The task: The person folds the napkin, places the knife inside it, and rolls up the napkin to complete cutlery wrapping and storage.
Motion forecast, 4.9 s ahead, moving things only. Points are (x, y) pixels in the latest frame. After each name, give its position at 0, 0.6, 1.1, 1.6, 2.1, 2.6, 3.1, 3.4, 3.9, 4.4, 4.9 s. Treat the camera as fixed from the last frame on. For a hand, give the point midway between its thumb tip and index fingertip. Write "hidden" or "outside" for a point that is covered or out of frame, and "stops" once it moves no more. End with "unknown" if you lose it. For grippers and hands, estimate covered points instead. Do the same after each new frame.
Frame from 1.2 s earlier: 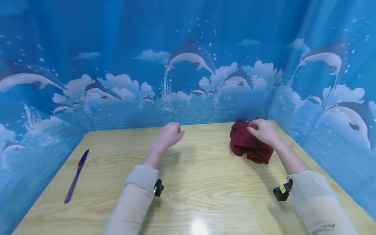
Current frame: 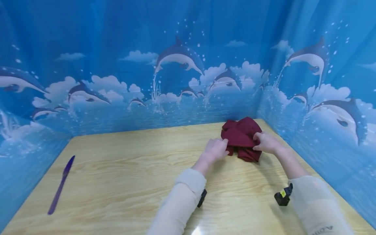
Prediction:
dark red cloth napkin: (241, 139) (243, 139) (238, 142) (229, 139) (220, 137) (209, 137) (198, 135) (195, 130) (189, 124) (177, 121) (177, 141)
left hand: (227, 148) (223, 147) (210, 135) (201, 123) (191, 116) (174, 117) (163, 117) (156, 113) (139, 108) (118, 100) (116, 134)
right hand: (253, 145) (249, 132) (239, 130) (239, 139) (242, 140) unknown

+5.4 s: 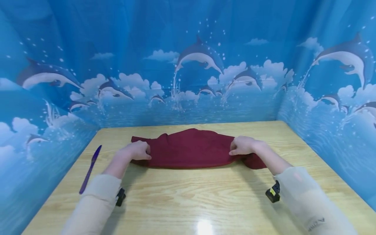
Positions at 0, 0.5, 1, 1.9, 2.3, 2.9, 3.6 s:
dark red cloth napkin: (193, 149) (195, 150) (196, 150) (196, 150) (194, 146) (185, 156) (187, 157)
right hand: (232, 154) (244, 156) (244, 157) (246, 139) (246, 133) (230, 134) (219, 132)

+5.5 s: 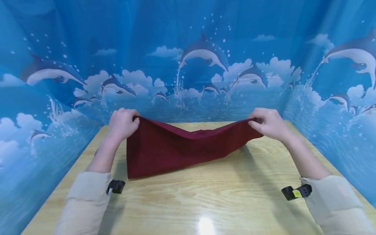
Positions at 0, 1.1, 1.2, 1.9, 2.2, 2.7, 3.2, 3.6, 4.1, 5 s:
dark red cloth napkin: (185, 149) (193, 133) (193, 134) (193, 138) (192, 142) (192, 142) (189, 138) (190, 135) stops
left hand: (138, 117) (142, 112) (142, 113) (153, 124) (159, 137) (168, 160) (159, 155) (160, 135) (176, 146) (172, 130)

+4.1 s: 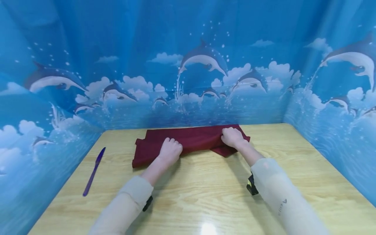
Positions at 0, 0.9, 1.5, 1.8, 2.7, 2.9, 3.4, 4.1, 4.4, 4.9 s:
dark red cloth napkin: (191, 140) (193, 139) (194, 146) (197, 148) (194, 149) (194, 148) (191, 143) (185, 144) (190, 144) (192, 153)
left hand: (176, 151) (172, 134) (172, 138) (178, 147) (176, 166) (175, 163) (161, 150) (151, 137) (152, 146) (158, 172)

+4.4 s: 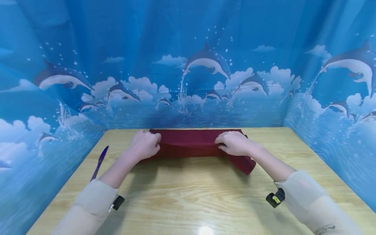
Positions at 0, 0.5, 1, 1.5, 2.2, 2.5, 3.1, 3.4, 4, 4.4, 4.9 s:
dark red cloth napkin: (193, 144) (194, 152) (193, 157) (193, 155) (195, 154) (195, 154) (192, 145) (193, 145) (194, 148) (197, 156) (198, 166)
left hand: (156, 145) (161, 170) (162, 179) (166, 175) (163, 179) (157, 181) (150, 165) (147, 158) (149, 165) (149, 177) (153, 193)
right hand: (216, 147) (224, 168) (223, 174) (224, 168) (225, 171) (227, 169) (224, 149) (226, 147) (233, 160) (240, 177) (249, 188)

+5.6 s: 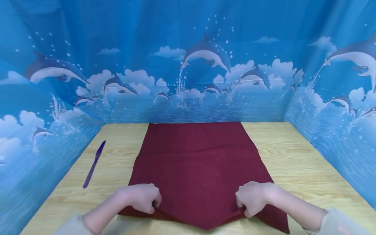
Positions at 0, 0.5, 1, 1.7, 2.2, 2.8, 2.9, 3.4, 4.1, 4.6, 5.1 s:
left hand: (151, 212) (154, 209) (149, 169) (148, 168) (149, 168) (154, 161) (158, 159) (176, 159) (181, 162) stops
right hand: (249, 209) (237, 213) (245, 180) (245, 179) (246, 181) (250, 184) (250, 184) (252, 189) (258, 219) (255, 224) (252, 217)

